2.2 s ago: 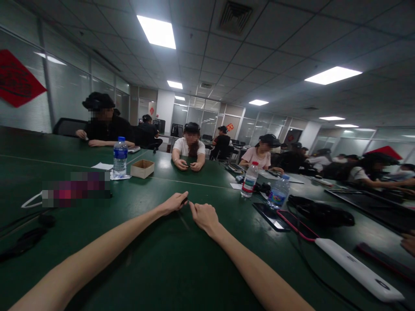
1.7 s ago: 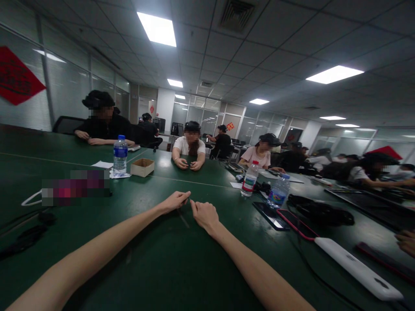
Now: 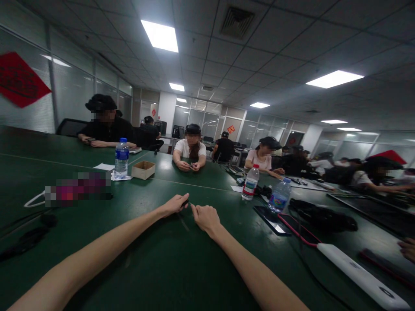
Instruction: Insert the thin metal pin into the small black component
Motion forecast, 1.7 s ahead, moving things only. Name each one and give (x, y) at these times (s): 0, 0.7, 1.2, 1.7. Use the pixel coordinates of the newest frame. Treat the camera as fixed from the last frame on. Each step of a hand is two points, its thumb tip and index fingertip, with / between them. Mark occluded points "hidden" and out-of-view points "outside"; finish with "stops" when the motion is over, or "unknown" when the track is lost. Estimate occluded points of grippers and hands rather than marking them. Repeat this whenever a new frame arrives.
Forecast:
right hand: (192, 205)/(197, 213) (191, 208)/(197, 216) (187, 214)/(195, 219) (192, 206)/(196, 214)

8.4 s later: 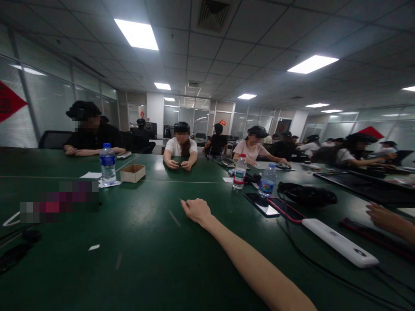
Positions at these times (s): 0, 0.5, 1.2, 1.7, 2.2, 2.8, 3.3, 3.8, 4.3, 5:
small black component: hidden hidden (169, 195) (181, 194) (182, 197) (182, 197) (181, 198) (179, 195) (182, 195) (186, 194)
thin metal pin: (180, 200) (180, 199) (183, 198) (188, 195) (188, 197) (188, 196) (187, 199) (183, 201) (188, 194) (190, 195)
right hand: (182, 201)/(189, 207) (182, 201)/(189, 207) (185, 199)/(191, 205) (190, 197)/(195, 203) (190, 198)/(195, 204) (189, 198)/(195, 206) (188, 200)/(195, 206) (185, 202)/(192, 207) (190, 196)/(195, 204) (191, 197)/(196, 204)

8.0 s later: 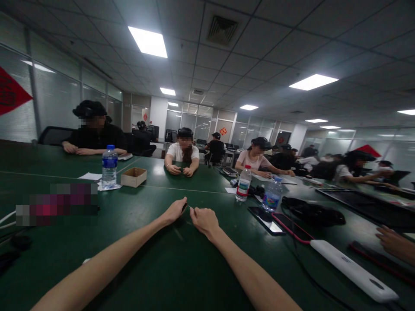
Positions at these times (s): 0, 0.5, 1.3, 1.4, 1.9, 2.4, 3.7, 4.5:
thin metal pin: (189, 206) (188, 207) (188, 209) (188, 209) (188, 208) (187, 208) (186, 207) (179, 215)
right hand: (191, 208)/(196, 216) (190, 210)/(195, 216) (190, 210)/(195, 217) (189, 212)/(195, 219) (189, 209)/(194, 217) (189, 210)/(194, 217) (189, 209)/(194, 216) (183, 216)/(190, 221)

